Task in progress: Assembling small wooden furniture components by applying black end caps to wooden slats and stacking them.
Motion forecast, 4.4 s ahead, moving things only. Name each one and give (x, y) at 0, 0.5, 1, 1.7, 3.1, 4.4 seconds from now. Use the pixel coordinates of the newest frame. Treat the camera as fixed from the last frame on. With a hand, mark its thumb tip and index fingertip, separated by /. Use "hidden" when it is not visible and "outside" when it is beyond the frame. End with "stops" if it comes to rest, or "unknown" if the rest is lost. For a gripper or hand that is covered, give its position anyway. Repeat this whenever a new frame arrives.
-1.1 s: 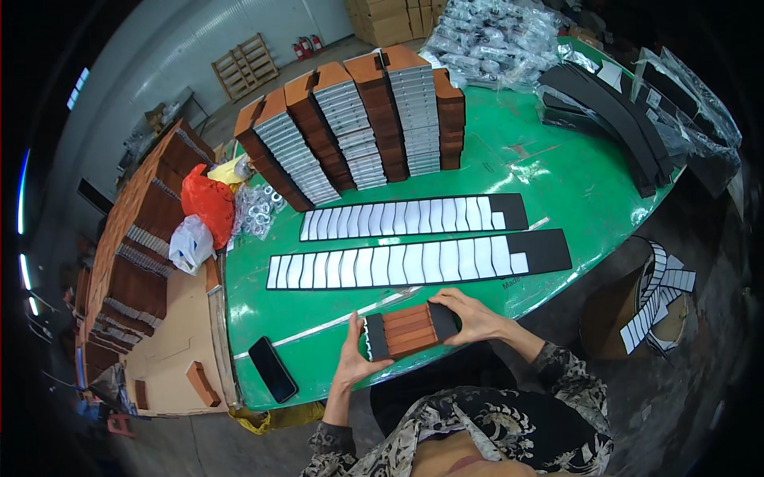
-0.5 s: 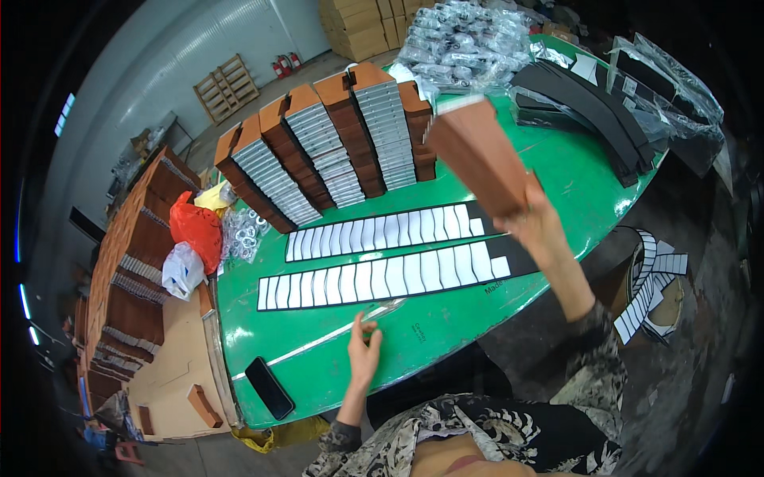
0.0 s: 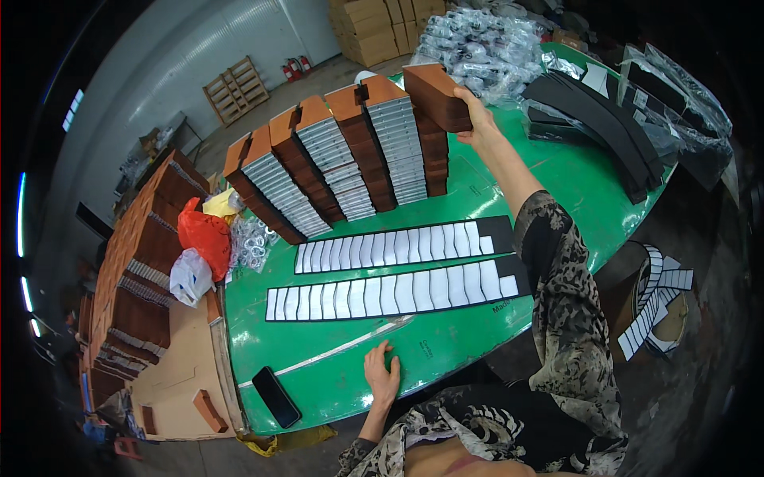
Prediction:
bundle of brown wooden slats with black end caps: (437, 98) (419, 95) (419, 97) (409, 98) stops
left hand: (395, 360)/(387, 343) (397, 359)/(392, 346) (397, 360)/(393, 348) (399, 360)/(397, 348) (410, 351)/(407, 341) (351, 401)/(327, 389)
right hand: (452, 88)/(457, 106) (426, 84)/(446, 100) (424, 91)/(445, 108) (458, 109)/(449, 117) (263, 154)/(274, 138) (383, 359)/(392, 362)

